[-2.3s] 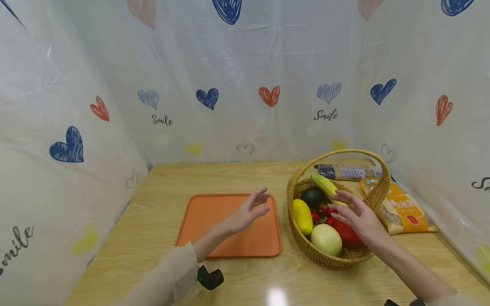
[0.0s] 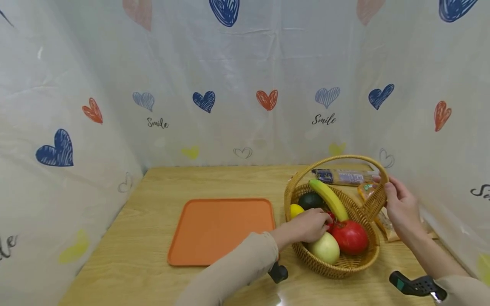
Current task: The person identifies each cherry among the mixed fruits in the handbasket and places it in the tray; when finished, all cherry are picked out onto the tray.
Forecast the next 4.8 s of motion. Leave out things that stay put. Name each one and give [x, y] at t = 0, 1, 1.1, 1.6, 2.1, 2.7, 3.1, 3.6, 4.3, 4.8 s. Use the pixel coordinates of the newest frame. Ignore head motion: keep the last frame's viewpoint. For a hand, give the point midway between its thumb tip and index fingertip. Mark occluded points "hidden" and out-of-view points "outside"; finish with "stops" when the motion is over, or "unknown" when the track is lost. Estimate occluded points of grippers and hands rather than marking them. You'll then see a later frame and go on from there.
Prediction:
red cherry: hidden hidden hidden [330, 223] [323, 228] [288, 222] [264, 210] [256, 207] [254, 211] [252, 210]
left hand: [331, 228] [335, 234] [334, 235] [336, 229] [326, 232] [291, 228] [266, 214] [258, 209] [256, 214] [255, 213]

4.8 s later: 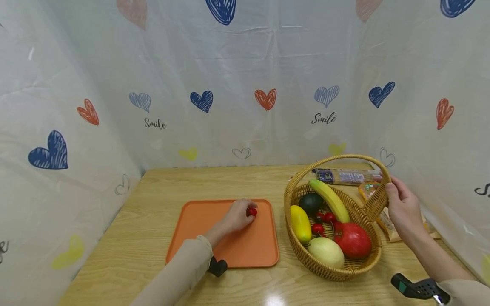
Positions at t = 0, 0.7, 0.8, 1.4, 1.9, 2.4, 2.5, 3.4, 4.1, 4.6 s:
left hand: [254, 214] [254, 208] [256, 209] [294, 225] [327, 230] [338, 226] [338, 228] [338, 234] [331, 241] [328, 233]

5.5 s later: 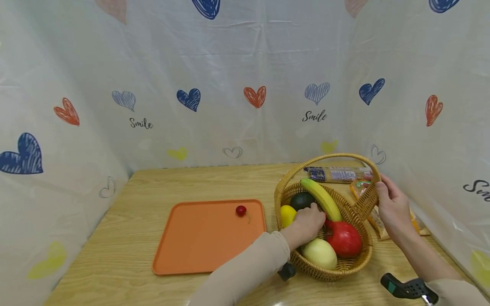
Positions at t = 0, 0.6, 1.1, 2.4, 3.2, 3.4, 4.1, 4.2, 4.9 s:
dark red cherry: hidden hidden [324, 218] [282, 225] [230, 205] [219, 199] [210, 210] [211, 212] [209, 215]
left hand: [317, 226] [321, 218] [328, 220] [284, 226] [230, 206] [219, 199] [210, 210] stops

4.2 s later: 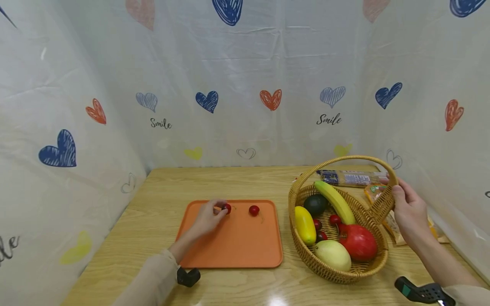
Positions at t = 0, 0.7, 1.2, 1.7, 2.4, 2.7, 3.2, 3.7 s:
left hand: [224, 209] [222, 210] [240, 216] [270, 233] [307, 246] [315, 242] [333, 224] [341, 210]

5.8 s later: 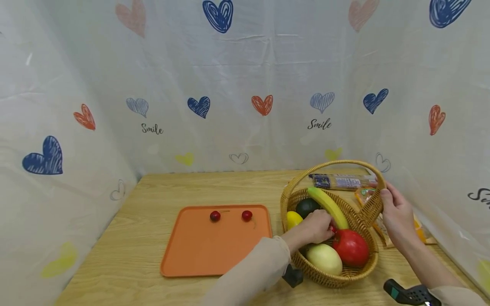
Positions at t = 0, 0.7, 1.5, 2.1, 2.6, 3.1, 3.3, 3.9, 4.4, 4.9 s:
red cherry: [332, 229] [334, 234] [299, 232] [239, 208] [202, 197] [191, 203] [190, 207] [189, 216] [188, 216] [189, 220]
left hand: [335, 234] [340, 237] [302, 235] [241, 209] [203, 196] [190, 202] [188, 206] [188, 215] [187, 214] [201, 205]

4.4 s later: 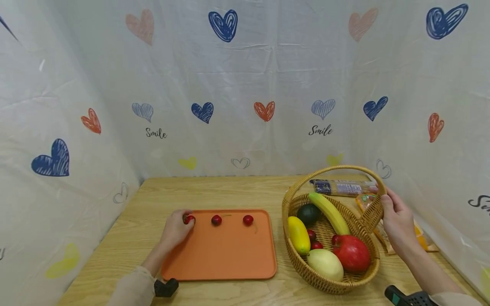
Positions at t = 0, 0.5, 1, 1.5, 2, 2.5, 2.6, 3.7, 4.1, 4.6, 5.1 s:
red cherry: [316, 246] [316, 246] [316, 246] [316, 246] [316, 246] [316, 246] [316, 246] [316, 246] [321, 246] [326, 247] [325, 233]
pale yellow-green pear: [325, 265] [325, 265] [325, 265] [325, 265] [325, 265] [325, 265] [325, 265] [325, 265] [332, 267] [337, 268] [338, 268]
red pomegranate: [352, 254] [352, 254] [352, 254] [352, 254] [352, 254] [352, 254] [352, 254] [352, 254] [351, 248] [344, 242] [344, 242]
left hand: [189, 218] [204, 208] [246, 217] [281, 241] [295, 242] [319, 236] [322, 234] [315, 247] [318, 252] [321, 251] [330, 240]

